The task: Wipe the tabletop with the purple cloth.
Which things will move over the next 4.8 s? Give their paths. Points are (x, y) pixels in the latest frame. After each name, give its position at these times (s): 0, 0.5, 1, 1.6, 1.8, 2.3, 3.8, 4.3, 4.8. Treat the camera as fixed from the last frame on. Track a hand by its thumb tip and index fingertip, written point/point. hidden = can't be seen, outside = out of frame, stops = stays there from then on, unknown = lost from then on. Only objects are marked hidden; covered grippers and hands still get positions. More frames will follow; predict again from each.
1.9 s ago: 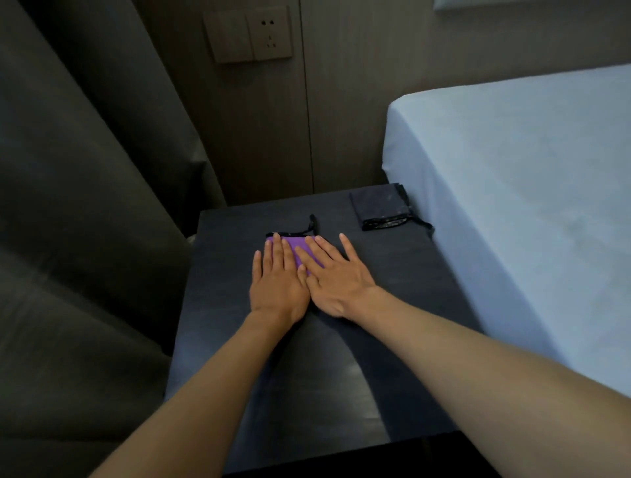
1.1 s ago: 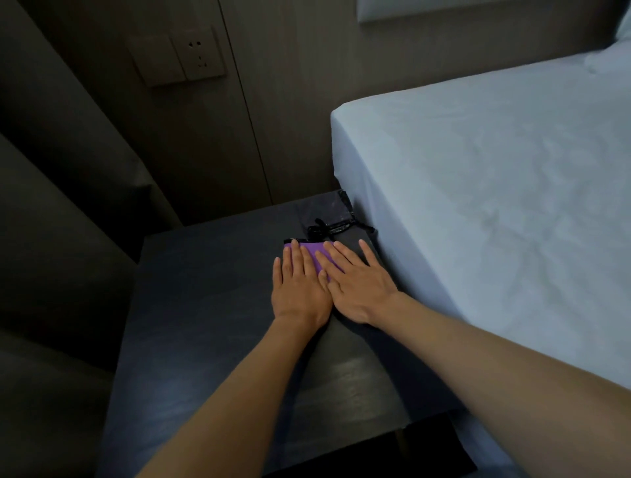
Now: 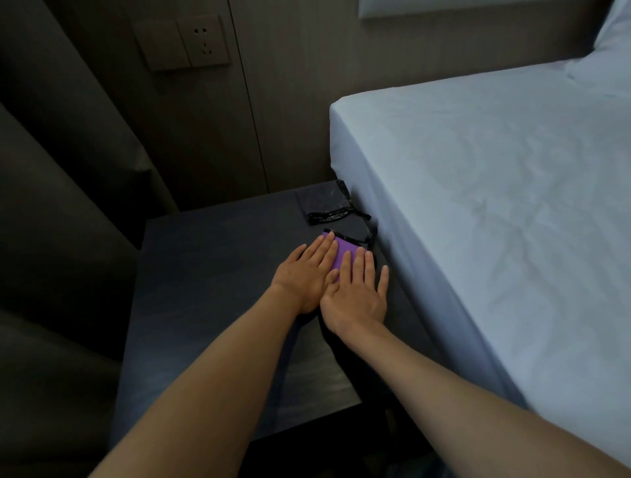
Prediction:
purple and grey cloth with black trim: (340, 259) (282, 269) (197, 285) (148, 313) (149, 322) (162, 338) (367, 278) (376, 297) (368, 300)
left hand: (336, 269)/(334, 238) (279, 279)/(276, 248) (194, 295)/(188, 263) (148, 322)/(134, 294) (152, 329)/(132, 303) (171, 342)/(148, 317) (365, 286)/(354, 254) (370, 307)/(367, 271) (361, 311)/(368, 275)
right hand: (337, 272)/(352, 247) (279, 284)/(293, 255) (190, 300)/(203, 268) (147, 327)/(151, 293) (153, 337)/(152, 303) (170, 354)/(167, 315) (372, 294)/(369, 263) (379, 322)/(385, 285) (361, 320)/(382, 293)

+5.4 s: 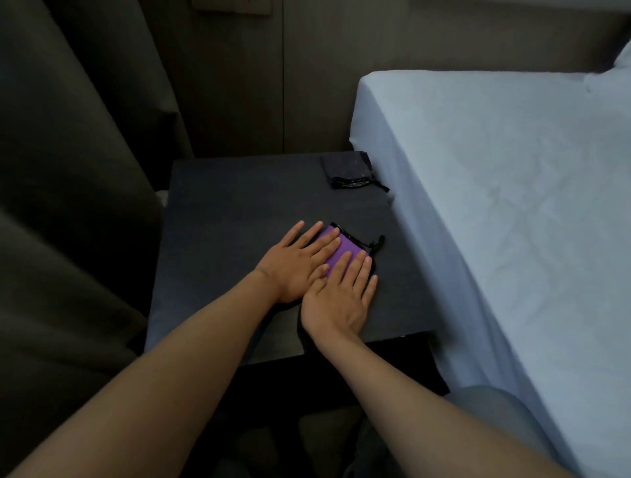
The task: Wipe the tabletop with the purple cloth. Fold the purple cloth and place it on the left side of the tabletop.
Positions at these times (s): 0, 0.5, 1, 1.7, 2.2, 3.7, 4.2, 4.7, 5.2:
purple and grey cloth with black trim: (338, 253) (235, 261) (181, 297) (188, 328) (258, 316) (368, 299) (254, 312) (177, 324) (185, 338)
left hand: (330, 263)/(340, 234) (226, 275)/(229, 241) (183, 308)/(166, 274) (200, 332)/(165, 305) (270, 323)/(239, 295) (362, 316)/(361, 275) (248, 339)/(245, 289) (182, 339)/(167, 300) (161, 305)/(156, 304)
right hand: (328, 271)/(354, 250) (226, 281)/(248, 252) (179, 320)/(184, 276) (205, 348)/(192, 304) (282, 336)/(265, 299) (359, 326)/(375, 288) (248, 344)/(267, 308) (171, 341)/(179, 306) (191, 304)/(194, 294)

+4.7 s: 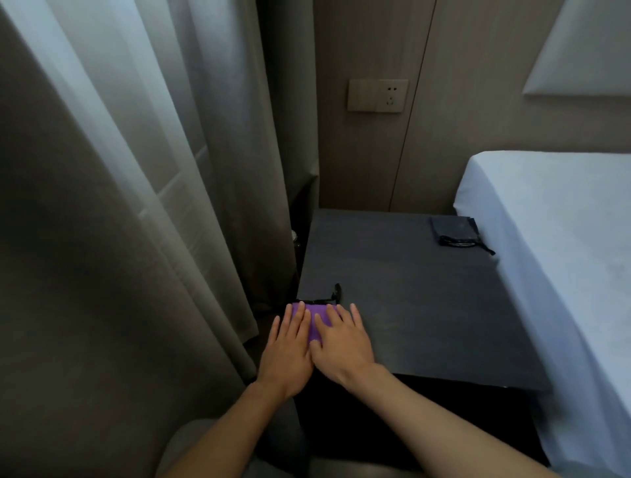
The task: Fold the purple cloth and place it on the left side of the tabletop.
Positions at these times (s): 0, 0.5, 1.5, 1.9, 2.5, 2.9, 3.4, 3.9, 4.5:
purple and grey cloth with black trim: (314, 323) (315, 336) (465, 41) outside outside (555, 22) outside outside outside
left hand: (317, 335)/(309, 305) (304, 308)/(301, 306) outside (359, 37)/(353, 40) outside outside outside outside outside
right hand: (312, 333)/(315, 312) (323, 312)/(324, 306) outside outside outside outside outside outside outside

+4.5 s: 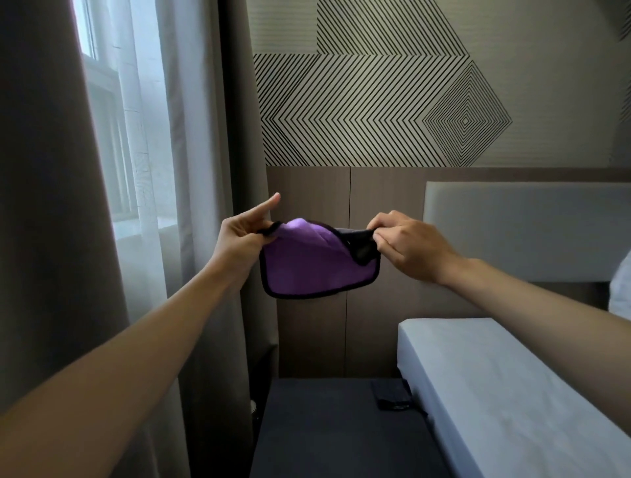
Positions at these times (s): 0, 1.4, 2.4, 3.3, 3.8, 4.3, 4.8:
purple and grey cloth with black trim: (317, 259) (371, 297) (355, 263) (348, 278) (347, 335) (351, 385) (354, 399)
left hand: (272, 237)/(278, 199) (370, 265)/(379, 274) (331, 242)/(337, 222) (321, 254)/(326, 260) (322, 313)/(337, 326) (339, 374)/(343, 372) (345, 385)/(338, 385)
right hand: (375, 233)/(381, 250) (393, 240)/(372, 219) (373, 244)/(358, 233) (367, 261)/(371, 256) (362, 322)/(355, 321) (363, 379)/(360, 372) (357, 389)/(362, 376)

